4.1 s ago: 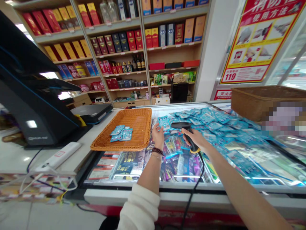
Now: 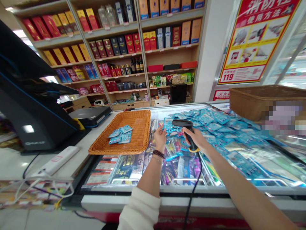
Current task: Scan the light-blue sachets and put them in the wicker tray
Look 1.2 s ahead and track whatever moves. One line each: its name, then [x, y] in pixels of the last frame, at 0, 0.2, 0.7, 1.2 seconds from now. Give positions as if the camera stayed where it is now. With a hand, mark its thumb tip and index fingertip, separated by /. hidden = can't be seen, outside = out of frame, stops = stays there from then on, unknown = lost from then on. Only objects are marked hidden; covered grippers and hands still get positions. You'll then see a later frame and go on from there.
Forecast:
black and yellow barcode scanner: [187, 130] [187, 131] [184, 122] [149, 122]
light-blue sachet: [168, 124] [168, 124] [160, 116] [124, 131]
left hand: [167, 127]/[164, 125] [167, 128]/[164, 125] [160, 120]/[158, 117] [125, 127]/[122, 122]
right hand: [181, 127]/[183, 133] [181, 128]/[183, 133] [179, 116]/[179, 122] [143, 118]/[144, 123]

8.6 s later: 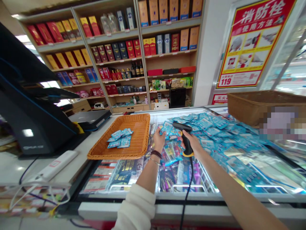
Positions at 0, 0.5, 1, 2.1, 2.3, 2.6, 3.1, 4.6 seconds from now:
black and yellow barcode scanner: [185, 135] [163, 123] [173, 128] [181, 132] [182, 134] [183, 134] [183, 134] [155, 132]
light-blue sachet: [166, 129] [141, 126] [120, 130] [120, 130] [120, 130] [120, 130] [120, 130] hidden
light-blue sachet: hidden hidden hidden [163, 129] [163, 129] [163, 129] [163, 128] [117, 132]
left hand: [166, 131]/[164, 130] [140, 127]/[136, 125] [138, 124]/[133, 121] [166, 130]/[163, 132] unknown
right hand: [180, 129]/[180, 134] [159, 118]/[158, 123] [169, 122]/[169, 126] [177, 127]/[178, 133] [177, 128]/[179, 135] [177, 130]/[178, 136] [177, 130]/[179, 136] [150, 127]/[151, 131]

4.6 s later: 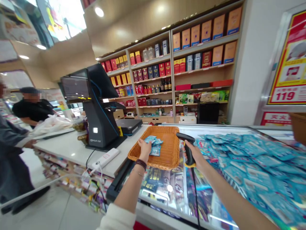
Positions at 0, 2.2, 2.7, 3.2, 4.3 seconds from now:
black and yellow barcode scanner: [188, 146] [224, 158] [223, 159] [221, 160] [193, 143]
light-blue sachet: hidden [192, 141] [191, 141] [191, 140] [148, 141]
left hand: [151, 141]/[145, 135] [192, 143]/[188, 144] [190, 143]/[187, 146] [191, 143]/[186, 147] unknown
right hand: [182, 140]/[183, 145] [216, 152]/[217, 157] unknown

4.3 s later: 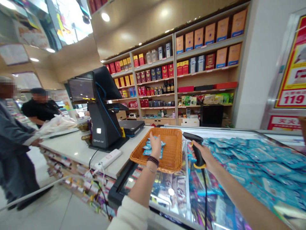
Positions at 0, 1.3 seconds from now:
black and yellow barcode scanner: [197, 146] [224, 163]
right hand: [190, 140]/[192, 145] [215, 156]/[220, 164]

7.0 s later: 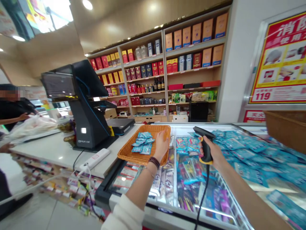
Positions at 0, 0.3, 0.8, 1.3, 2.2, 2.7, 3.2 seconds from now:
black and yellow barcode scanner: [206, 141] [227, 143] [214, 149] [207, 154] [205, 155] [200, 143] [187, 138]
light-blue sachet: hidden hidden [188, 145] [181, 139] [181, 139] [163, 137] [145, 136]
left hand: [167, 139]/[166, 132] [209, 160]/[199, 151] [188, 146]/[185, 145] [180, 141]/[178, 139] [181, 141]/[177, 140] unknown
right hand: [201, 136]/[200, 141] [222, 136]/[220, 141] [208, 142]/[208, 147] [199, 147]/[202, 155] [197, 150]/[199, 156] [193, 137]/[194, 142] [182, 132]/[183, 137]

